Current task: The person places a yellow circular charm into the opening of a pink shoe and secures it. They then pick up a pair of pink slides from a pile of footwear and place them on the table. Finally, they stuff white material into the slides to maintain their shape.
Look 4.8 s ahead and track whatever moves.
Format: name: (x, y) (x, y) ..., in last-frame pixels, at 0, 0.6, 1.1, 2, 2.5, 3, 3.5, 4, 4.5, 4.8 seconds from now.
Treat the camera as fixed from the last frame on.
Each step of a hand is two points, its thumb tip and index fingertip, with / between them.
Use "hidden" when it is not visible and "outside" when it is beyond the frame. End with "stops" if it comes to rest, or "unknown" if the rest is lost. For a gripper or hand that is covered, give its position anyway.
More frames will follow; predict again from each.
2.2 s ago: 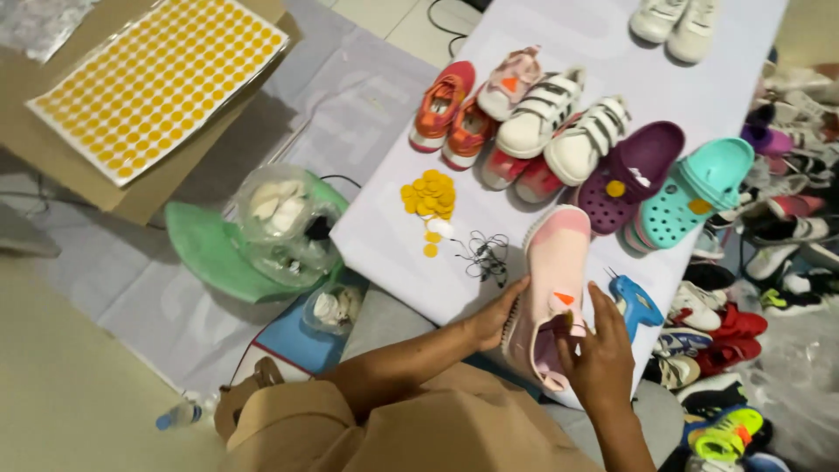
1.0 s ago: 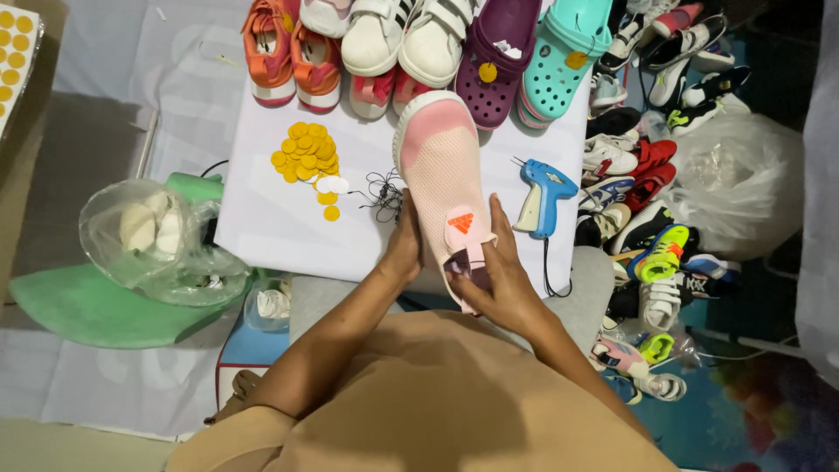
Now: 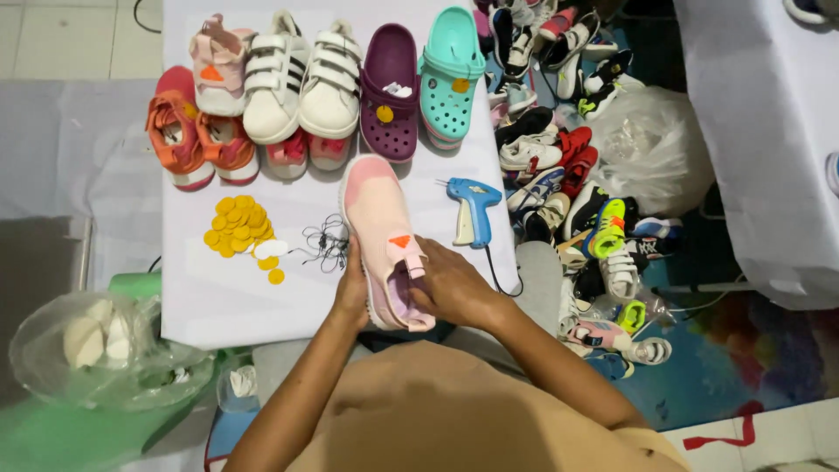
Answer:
pink slip-on sneaker: (383, 241) (399, 236) (396, 229) (393, 226) (377, 225) (377, 222) (386, 225) (384, 227) (391, 241) (399, 247)
yellow round tag with black string: hidden hidden hidden hidden hidden (404, 258) (414, 259) (414, 261) (404, 263) (419, 266)
left hand: (348, 235)/(376, 239) (367, 238)/(381, 232) (359, 232)/(380, 224) (359, 237)/(386, 223) (341, 225)/(373, 215) (345, 231)/(357, 215) (351, 236)/(368, 223) (349, 241)/(369, 225) (358, 237)/(374, 236) (375, 244)/(387, 249)
right hand: (408, 295)/(407, 250) (424, 254)/(425, 234) (425, 284)/(418, 238) (421, 234)/(418, 218) (415, 264)/(415, 257) (413, 261)/(418, 262) (410, 271)/(429, 256) (425, 251)/(426, 249) (417, 263)/(419, 261) (427, 261)/(422, 257)

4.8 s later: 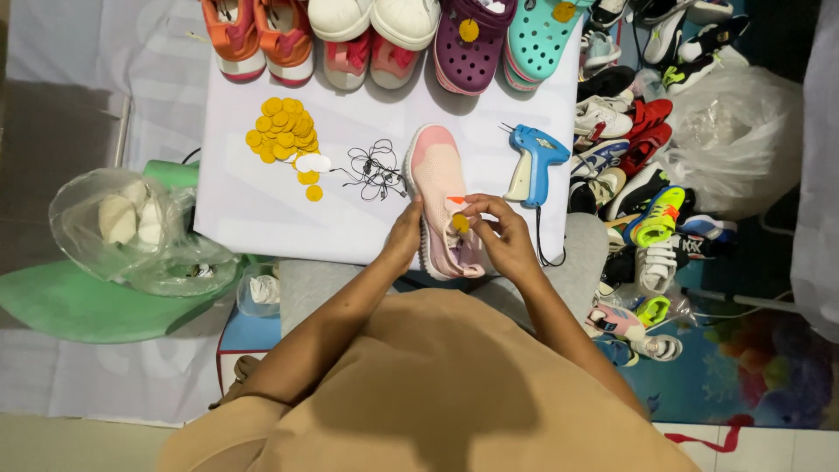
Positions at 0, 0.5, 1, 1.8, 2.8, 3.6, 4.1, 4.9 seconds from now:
yellow round tag with black string: (460, 224) (444, 217) (442, 214) (440, 208) (439, 212) (428, 208) (431, 207) (437, 207)
left hand: (418, 192)/(426, 200) (415, 208)/(409, 196) (420, 227)/(417, 219) (434, 231)/(428, 226) (430, 245)/(428, 241) stops
right hand: (470, 220)/(465, 215) (453, 230)/(457, 223) (427, 220)/(441, 217) (447, 205)/(451, 211) (447, 201)/(449, 201) (438, 204)/(439, 206) (452, 194)/(449, 195) (456, 209)/(455, 208)

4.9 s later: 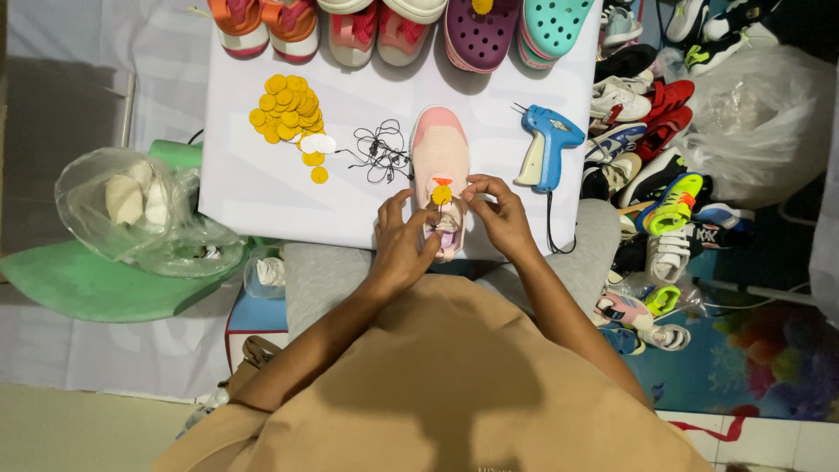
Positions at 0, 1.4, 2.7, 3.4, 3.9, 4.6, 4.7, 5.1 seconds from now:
pink slip-on sneaker: (440, 180) (442, 180) (455, 179) stops
yellow discs with white backs: (317, 144) (317, 144) (317, 144) (317, 144) (324, 143) (298, 155) stops
left hand: (438, 236)/(433, 223) (450, 270)/(442, 239) (448, 264)/(446, 238) (424, 197)/(416, 160) (335, 152)/(315, 136) (303, 160)/(303, 154) (299, 173)/(299, 164) (298, 183)/(284, 157)
right hand: (466, 195)/(465, 194) (467, 205)/(475, 191) (486, 206)/(488, 195) (501, 198)/(490, 199) stops

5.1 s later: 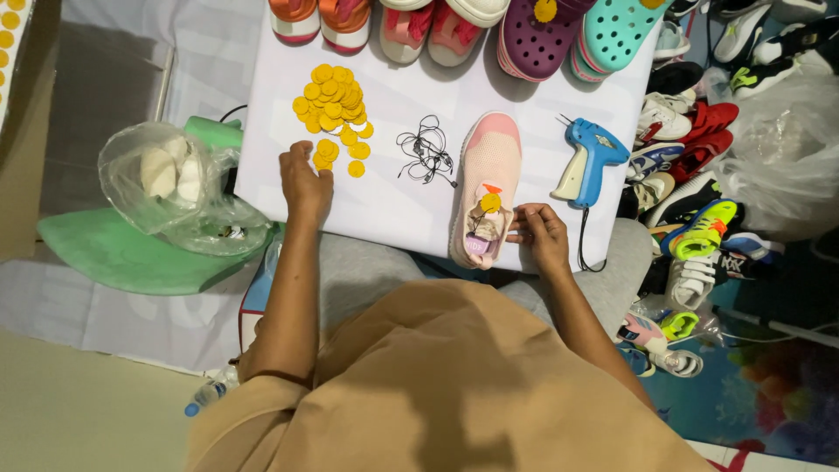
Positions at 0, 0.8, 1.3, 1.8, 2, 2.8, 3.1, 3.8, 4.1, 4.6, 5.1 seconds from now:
left hand: (324, 177)/(312, 149) (331, 156)/(334, 139) (339, 145)/(326, 130) (330, 132)/(330, 133) (328, 135)/(331, 135) (362, 138)/(363, 130) (360, 140)/(362, 132) (376, 146)/(373, 136) (339, 145)/(336, 141) (322, 172)/(310, 150) (339, 173)/(331, 157)

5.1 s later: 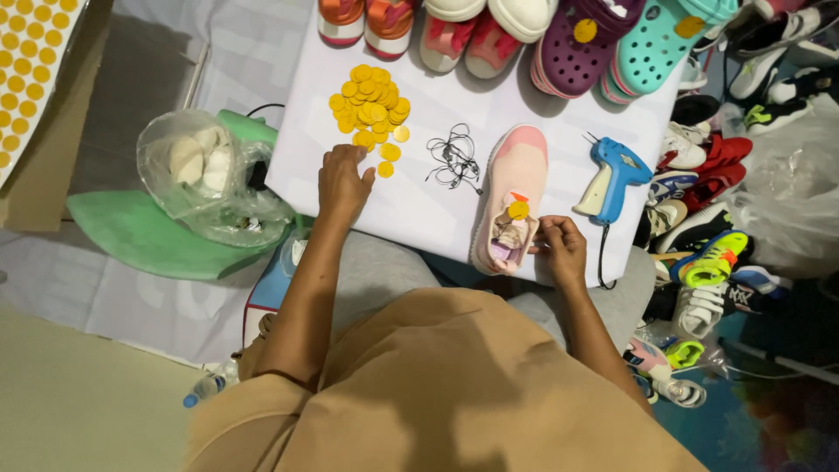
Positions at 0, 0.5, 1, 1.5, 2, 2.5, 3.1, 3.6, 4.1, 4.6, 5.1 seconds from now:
pink slip-on sneaker: (513, 198) (513, 198) (513, 198) (513, 198) (507, 196) (510, 198) (507, 174) (506, 192) (467, 197) (457, 166) (465, 104)
yellow round tag with black string: (518, 210) (518, 210) (518, 210) (518, 210) (518, 210) (507, 213) (513, 195) (518, 210) (474, 211) (465, 182) (468, 120)
left hand: (371, 173)/(365, 156) (390, 173)/(382, 160) (433, 203)/(429, 184) (474, 230)/(469, 202) (492, 234)/(482, 208) (491, 241)/(480, 208) (480, 225)/(470, 183) (478, 237)/(473, 191) (444, 238)/(439, 199) (456, 226)/(428, 185) (460, 167)/(424, 129)
right hand: (548, 222)/(543, 220) (546, 222)/(539, 220) (545, 220)/(539, 219) (543, 218)/(537, 217) (538, 223)/(531, 223) (511, 252)/(530, 222) (511, 240)/(535, 199) (503, 227)/(523, 188) (484, 227)/(501, 182) (475, 208)/(478, 187) (474, 148)/(495, 126)

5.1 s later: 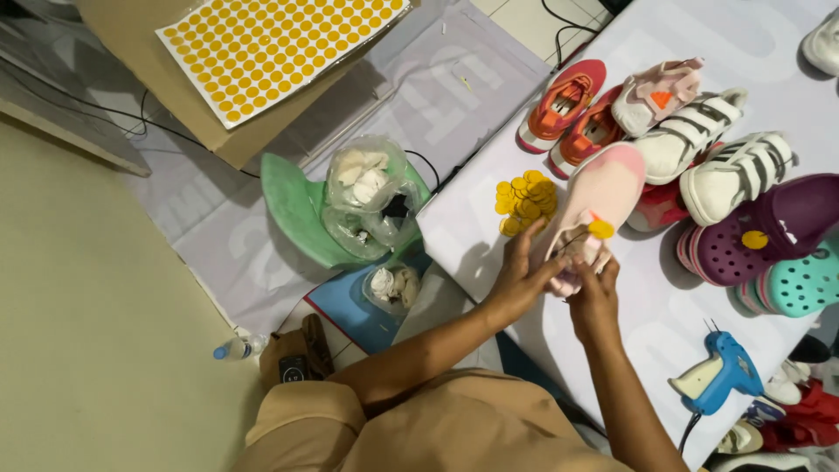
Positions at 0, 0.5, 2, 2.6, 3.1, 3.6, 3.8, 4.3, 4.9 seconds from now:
pink slip-on sneaker: (591, 216) (594, 190) (551, 218) (662, 248) (701, 240) (665, 70) (635, 95) (623, 102) (620, 103)
pink slip-on sneaker: (658, 96) (658, 96) (658, 96) (658, 96) (653, 78) (641, 4) (632, 18) (635, 40) (605, 51)
yellow round tag with black string: (600, 229) (597, 198) (544, 232) (709, 278) hidden hidden hidden hidden hidden
left hand: (571, 261)/(547, 219) (550, 275)/(558, 239) (509, 297)/(502, 285) (600, 204)/(616, 147) (632, 103)/(637, 78) (574, 70)/(571, 40) (573, 82)/(576, 48) (583, 95)/(597, 44) (566, 97)/(566, 32)
right hand: (579, 253)/(600, 245) (578, 232)/(597, 221) (514, 326)/(567, 266) (609, 343)/(639, 332) (679, 345)/(710, 326) (643, 114)/(658, 106) (616, 120)/(639, 124) (609, 141)/(643, 117) (594, 170)/(641, 129)

